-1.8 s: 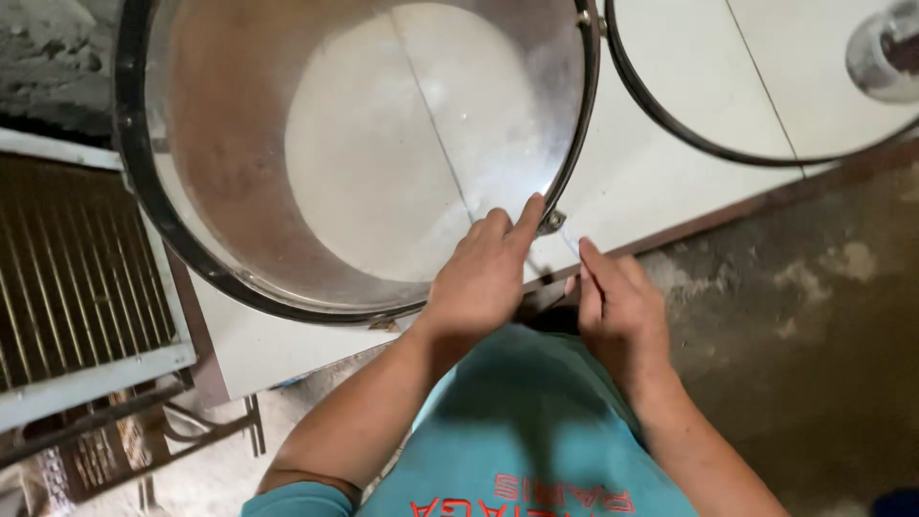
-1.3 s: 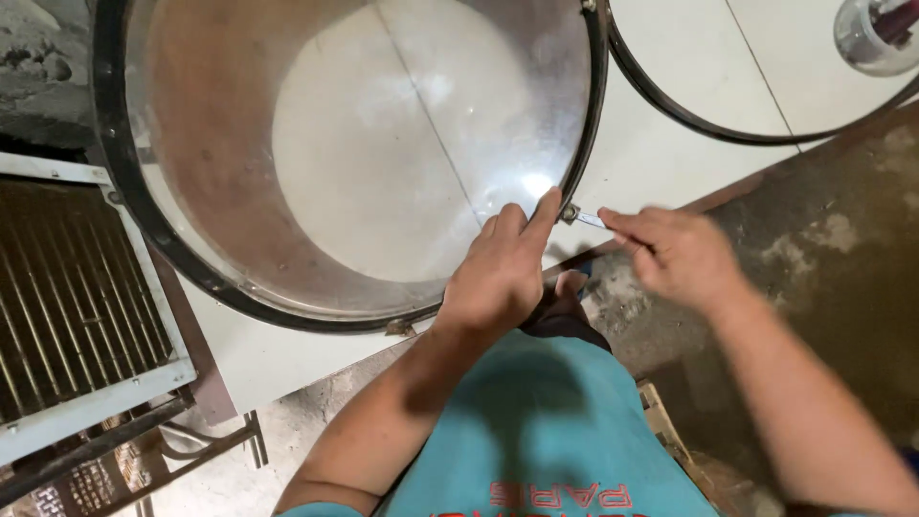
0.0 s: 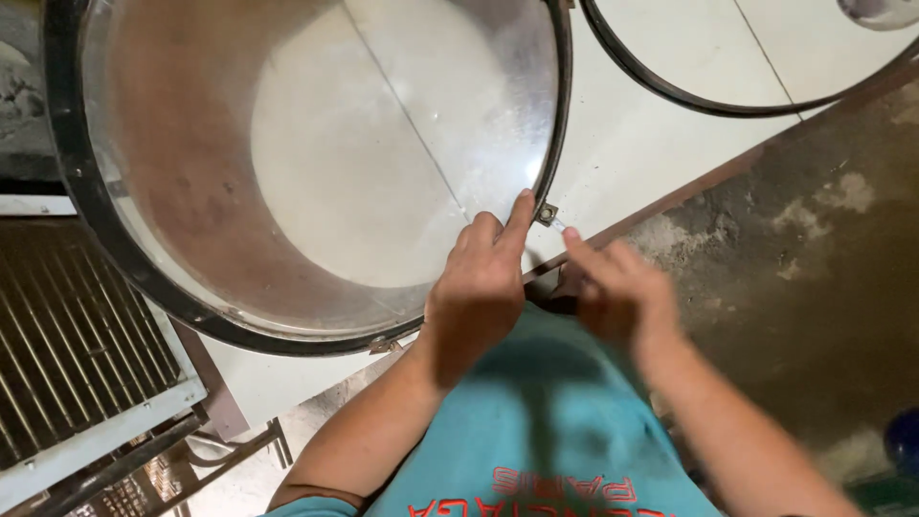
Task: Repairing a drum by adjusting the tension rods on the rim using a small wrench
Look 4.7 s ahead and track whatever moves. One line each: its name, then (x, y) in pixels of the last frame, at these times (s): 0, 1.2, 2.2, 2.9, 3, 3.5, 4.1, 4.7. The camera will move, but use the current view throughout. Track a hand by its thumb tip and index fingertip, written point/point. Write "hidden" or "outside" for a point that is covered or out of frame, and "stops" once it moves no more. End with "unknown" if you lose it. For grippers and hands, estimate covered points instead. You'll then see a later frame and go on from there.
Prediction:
small silver wrench: (566, 233) (567, 228) (560, 234) (583, 194) (573, 219) (561, 224) (553, 189) (565, 224)
right hand: (591, 286)/(567, 242) (602, 266)/(573, 235) (583, 265)/(566, 237) (637, 205)/(596, 186) (614, 242)/(584, 227) (593, 254)/(570, 230) (582, 158)/(553, 170) (590, 247)/(573, 226)

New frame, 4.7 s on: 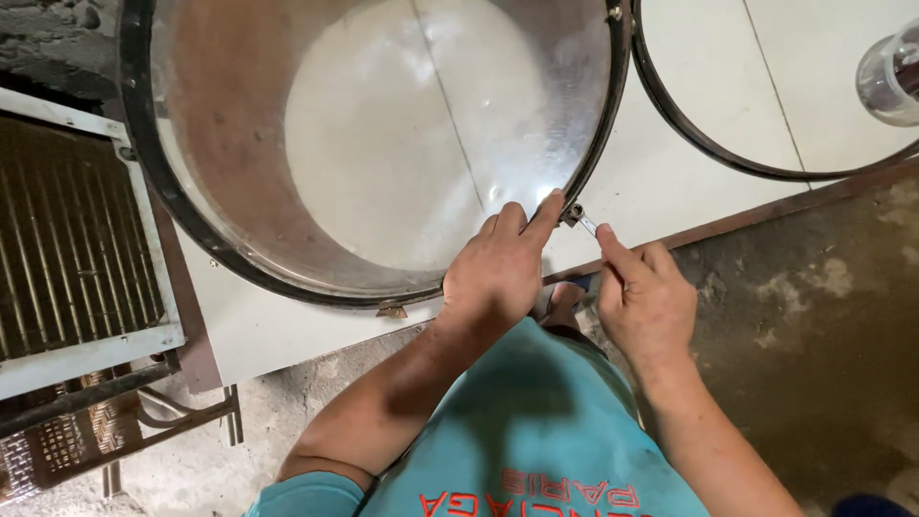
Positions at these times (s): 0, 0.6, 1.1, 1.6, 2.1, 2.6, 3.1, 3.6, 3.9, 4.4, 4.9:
small silver wrench: (593, 230) (587, 203) (593, 238) (578, 240) (585, 233) (641, 152) (606, 302) (586, 249) (570, 251) (572, 244) (621, 185)
left hand: (526, 249)/(554, 195) (525, 253)/(553, 200) (520, 258)/(553, 201) (536, 286)/(545, 205) (543, 293)/(542, 208) (510, 261)/(541, 204) (520, 250)/(546, 207) (517, 250)/(548, 204) (522, 259)/(549, 202) (544, 237)/(543, 197) (501, 250)/(541, 201)
right hand: (612, 257)/(601, 233) (624, 183)/(594, 197) (622, 268)/(609, 248) (600, 271)/(587, 249) (610, 273)/(597, 247) (678, 180)/(652, 152) (594, 318)/(585, 287) (589, 261)/(579, 273) (570, 262)/(550, 270) (570, 260)/(555, 267) (637, 186)/(634, 185)

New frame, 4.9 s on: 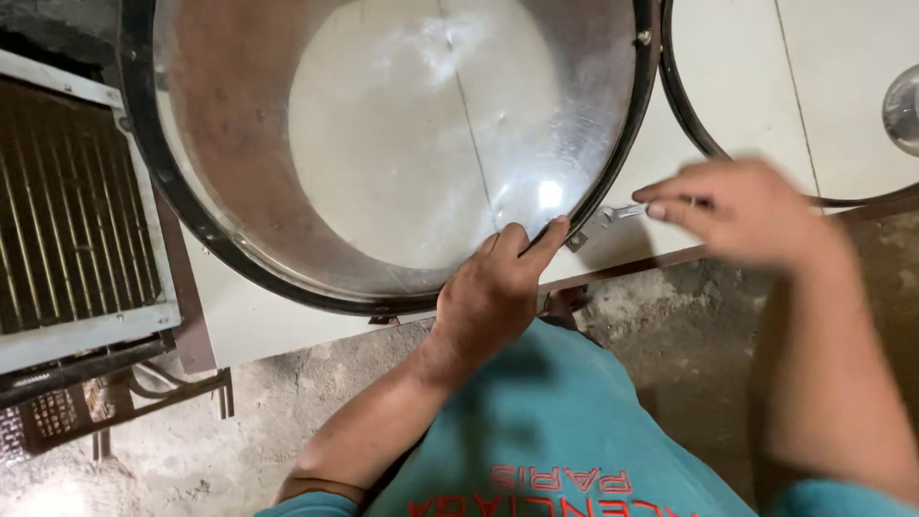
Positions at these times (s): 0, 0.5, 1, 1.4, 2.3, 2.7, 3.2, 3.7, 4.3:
small silver wrench: (638, 210) (590, 263) (581, 261) (597, 233) (589, 263) (586, 255) (610, 216) (583, 258) (566, 269)
right hand: (655, 214)/(650, 211) (608, 305)/(599, 272) (579, 303)/(580, 270) (626, 235)/(599, 227) (599, 310)/(590, 266) (598, 298)/(593, 261) (663, 214)/(618, 209) (590, 306)/(582, 268) (561, 289)/(572, 268)

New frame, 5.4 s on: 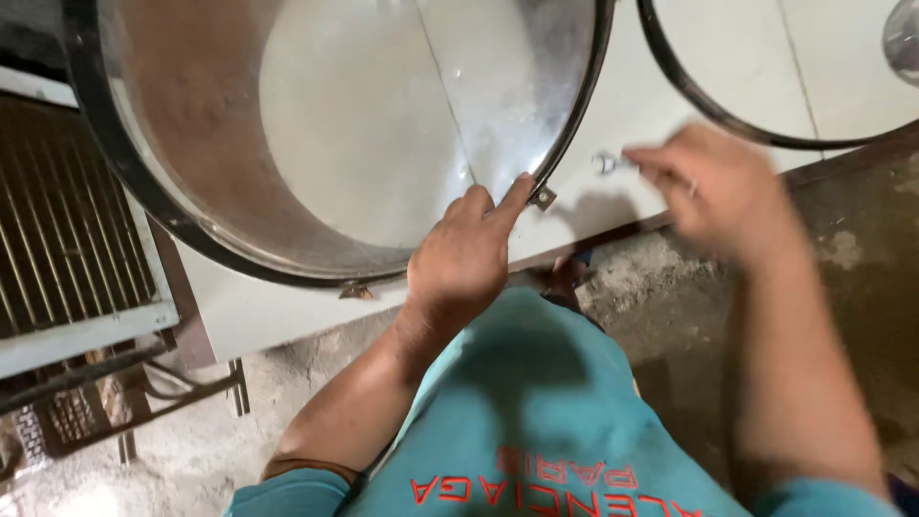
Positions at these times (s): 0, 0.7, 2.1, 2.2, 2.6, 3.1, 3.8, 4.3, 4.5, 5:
small silver wrench: (629, 164) (559, 220) (566, 214) (564, 210) (552, 209) (556, 213) (565, 201) (590, 189) (566, 211) (556, 210)
left hand: (481, 236)/(521, 179) (490, 237)/(524, 181) (485, 221)/(524, 173) (490, 224)/(521, 174) (486, 230)/(522, 176) (474, 219)/(525, 174) (488, 204)/(527, 161) (506, 226)/(522, 178) (479, 238)/(526, 169) (483, 234)/(525, 173)
right hand: (658, 174)/(628, 161) (566, 261)/(563, 220) (587, 243)/(570, 219) (583, 246)/(566, 216) (547, 268)/(557, 216) (556, 260)/(557, 218) (577, 234)/(573, 219) (614, 213)/(594, 184) (579, 235)/(571, 209) (566, 253)/(560, 217)

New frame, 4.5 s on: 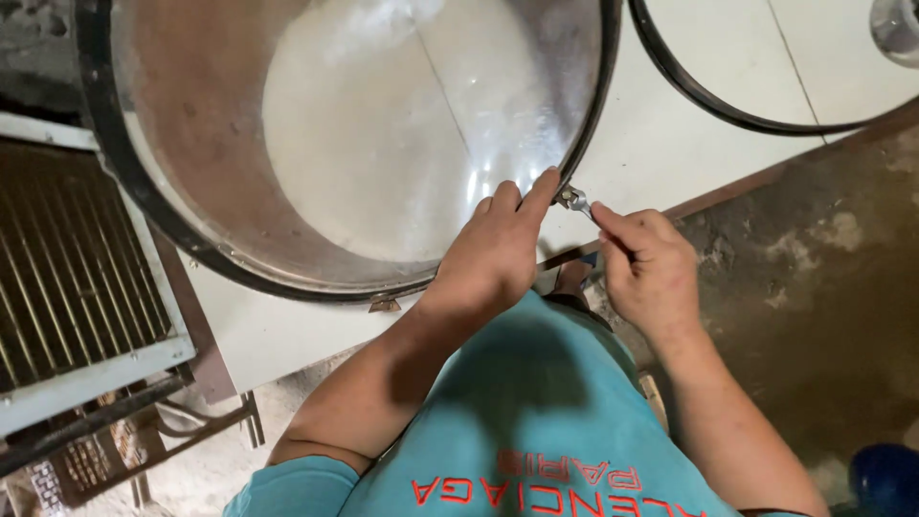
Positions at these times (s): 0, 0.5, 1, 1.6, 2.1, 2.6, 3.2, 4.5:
small silver wrench: (587, 211) (579, 210) (582, 193) (582, 203) (566, 203) (581, 197) (589, 203) (581, 187)
left hand: (508, 244)/(549, 172) (512, 240)/(549, 176) (517, 250)/(554, 170) (525, 230)/(552, 176) (517, 237)/(544, 178) (512, 241)/(547, 176) (517, 225)/(544, 180) (512, 229)/(543, 176)
right hand: (602, 233)/(593, 208) (592, 252)/(583, 217) (622, 207)/(589, 190) (609, 239)/(587, 210) (557, 250)/(565, 207) (610, 224)/(588, 202) (615, 231)/(594, 214) (620, 184)/(578, 181)

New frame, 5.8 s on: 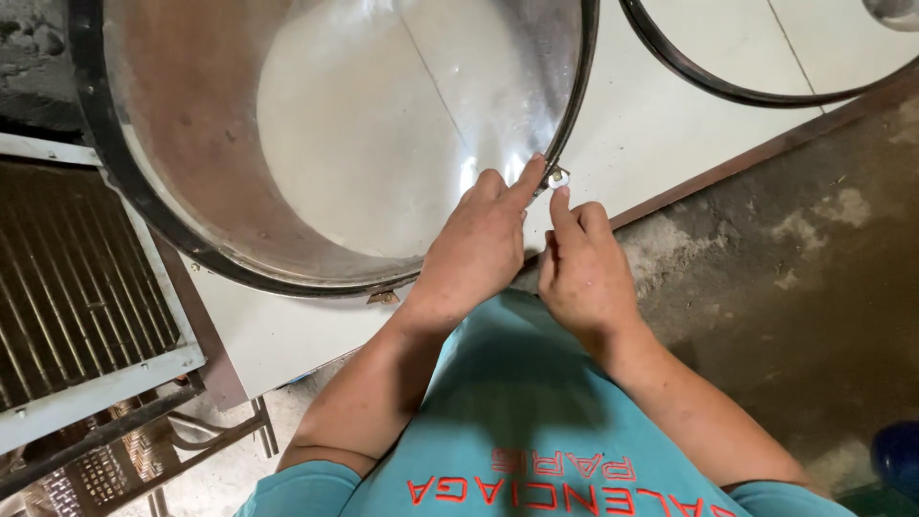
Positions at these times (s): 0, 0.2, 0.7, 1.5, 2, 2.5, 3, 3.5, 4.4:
small silver wrench: (560, 184) (562, 184) (579, 155) (554, 192) (568, 185) (564, 182) (573, 182) (583, 189) (578, 212)
left hand: (513, 211)/(535, 160) (514, 210)/(536, 161) (518, 210)/(536, 161) (515, 211)/(536, 159) (513, 211)/(535, 161) (506, 218)/(536, 160) (512, 218)/(536, 162) (514, 211)/(538, 158) (572, 283)/(554, 237)
right hand: (553, 235)/(555, 189) (565, 230)/(560, 189) (610, 146)/(578, 162) (577, 240)/(556, 198) (583, 239)/(571, 188) (566, 238)/(563, 188) (614, 233)/(579, 183) (568, 186)/(568, 175) (589, 227)/(573, 221)

